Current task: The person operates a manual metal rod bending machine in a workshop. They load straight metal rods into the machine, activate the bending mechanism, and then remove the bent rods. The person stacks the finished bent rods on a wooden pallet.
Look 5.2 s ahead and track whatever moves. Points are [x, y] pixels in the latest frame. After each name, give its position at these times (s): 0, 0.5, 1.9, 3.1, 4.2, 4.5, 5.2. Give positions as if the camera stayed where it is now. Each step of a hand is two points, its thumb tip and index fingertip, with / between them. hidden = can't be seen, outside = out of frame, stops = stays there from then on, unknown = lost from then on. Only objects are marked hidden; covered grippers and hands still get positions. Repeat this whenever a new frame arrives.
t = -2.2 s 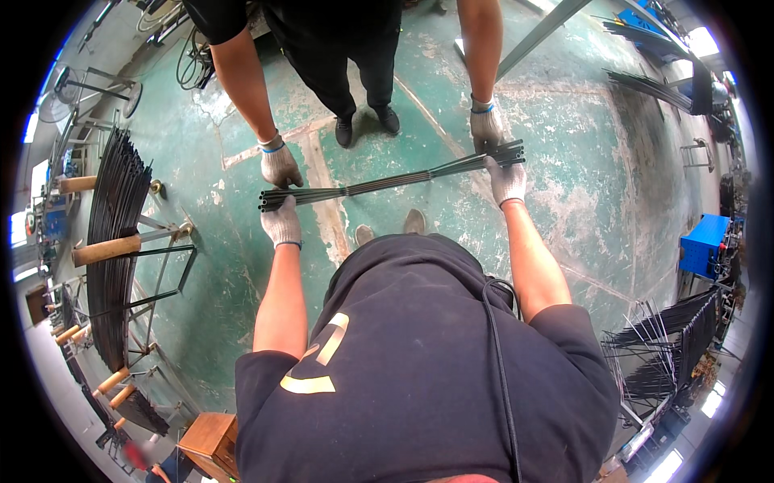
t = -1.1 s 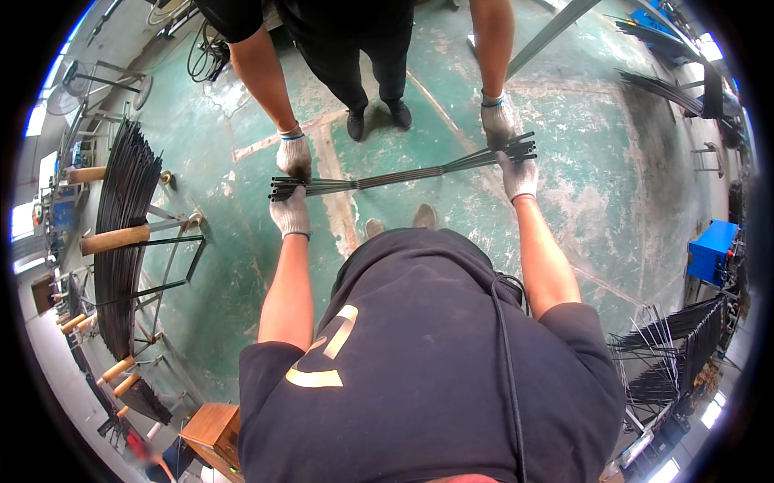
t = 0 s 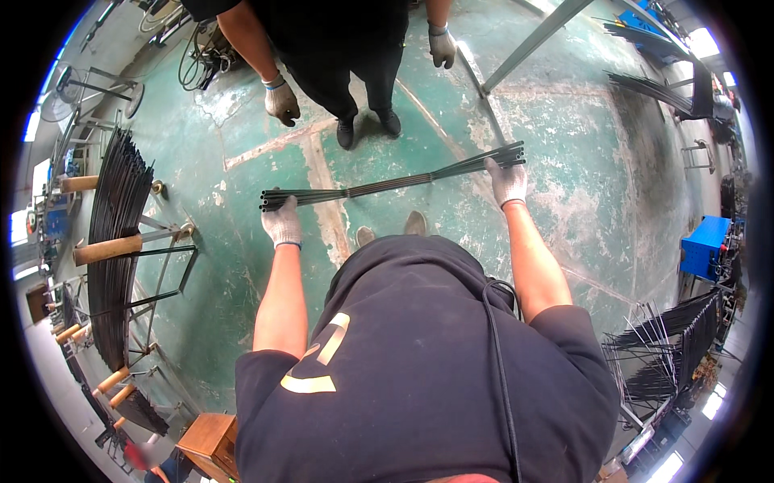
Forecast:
bundle of bent black metal rods: [391, 184] [390, 185] [384, 187] [392, 185] [373, 198] [388, 221] [326, 305]
left hand: [290, 197]/[279, 189] [289, 197]/[278, 189] [294, 196]/[291, 191] [290, 197]/[279, 188] [306, 196]/[305, 195] [279, 224]/[284, 228] [279, 315]/[286, 316]
right hand: [487, 162]/[498, 158] [487, 162]/[497, 159] [493, 156]/[507, 141] [487, 160]/[501, 148] [496, 137]/[490, 143] [471, 102]/[467, 105] [323, 132]/[346, 141]

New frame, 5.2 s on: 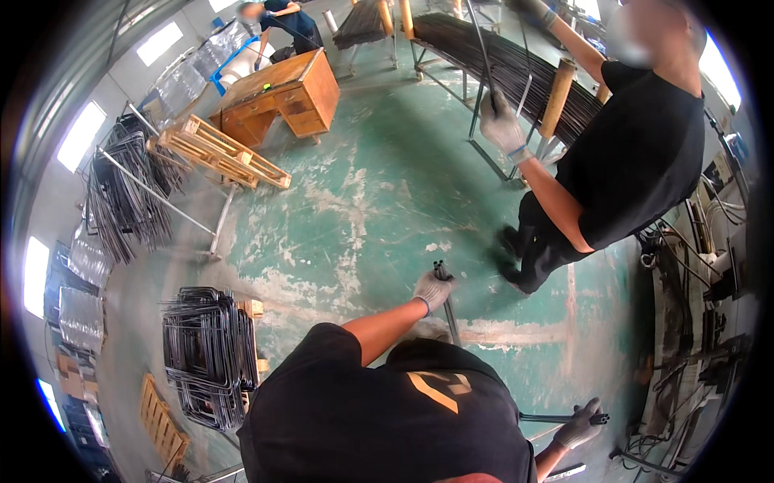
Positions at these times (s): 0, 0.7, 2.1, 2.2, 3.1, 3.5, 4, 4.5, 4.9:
bundle of bent black metal rods: [457, 343] [518, 312] [469, 133] [467, 131] [484, 154] [484, 169] [465, 149] stops
left hand: [454, 280]/[449, 284] [436, 236]/[427, 233] [384, 188]/[381, 192] [387, 184]/[384, 188] [409, 126]/[407, 129] [392, 136]/[390, 141] [336, 159]/[338, 164] [305, 147]/[304, 153] [293, 132]/[293, 135]
right hand: [599, 399]/[584, 411] [619, 297]/[610, 307] [564, 99]/[561, 108] [560, 101]/[557, 108] [573, 122]/[572, 135] [545, 151]/[551, 164] [449, 128]/[453, 132] [387, 117]/[389, 120] [373, 102]/[373, 105]

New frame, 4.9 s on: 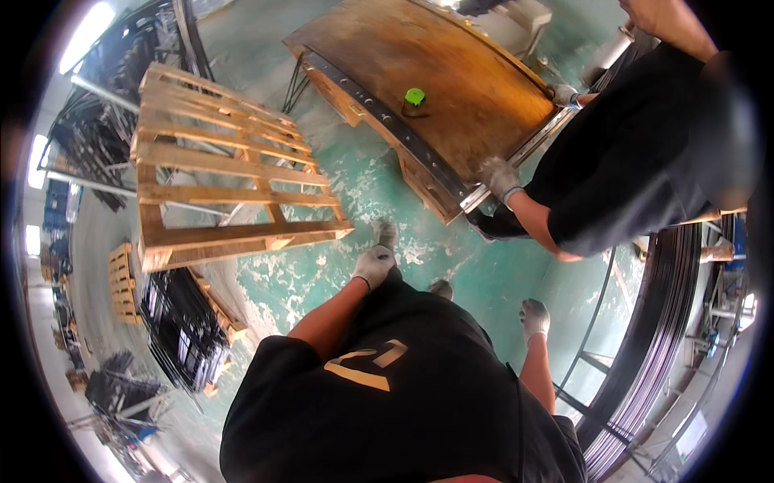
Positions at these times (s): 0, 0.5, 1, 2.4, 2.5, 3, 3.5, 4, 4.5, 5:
left hand: [391, 256]/[391, 255] [354, 184]/[353, 183] [364, 223]/[363, 223] [356, 221]/[353, 222] [356, 224]/[354, 223] [353, 220]/[349, 220] [354, 225]/[351, 226] [364, 209]/[362, 208] [384, 157]/[383, 151] [363, 219]/[362, 216]
right hand: [525, 304]/[521, 306] [456, 362]/[456, 362] [474, 299]/[474, 304] [461, 312]/[466, 314] [456, 294]/[464, 292] [446, 210]/[463, 196] [444, 227]/[457, 215] [446, 242]/[458, 233] [462, 286]/[475, 279] [468, 294]/[475, 292]

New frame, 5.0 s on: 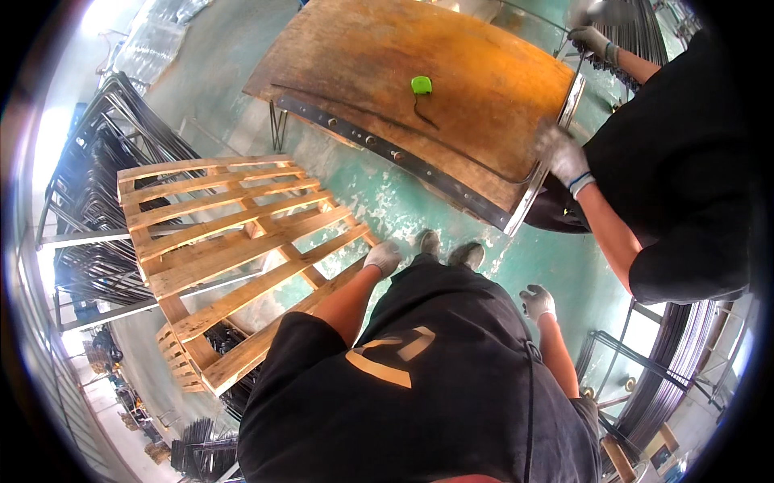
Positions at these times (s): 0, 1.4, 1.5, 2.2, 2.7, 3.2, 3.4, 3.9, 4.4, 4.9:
right hand: [521, 294]/[526, 288] [522, 278]/[526, 273] [522, 278]/[526, 273] [524, 288]/[527, 282] [522, 291]/[526, 286] [521, 291]/[526, 285] [521, 291]/[526, 285] [524, 287]/[529, 283] stops

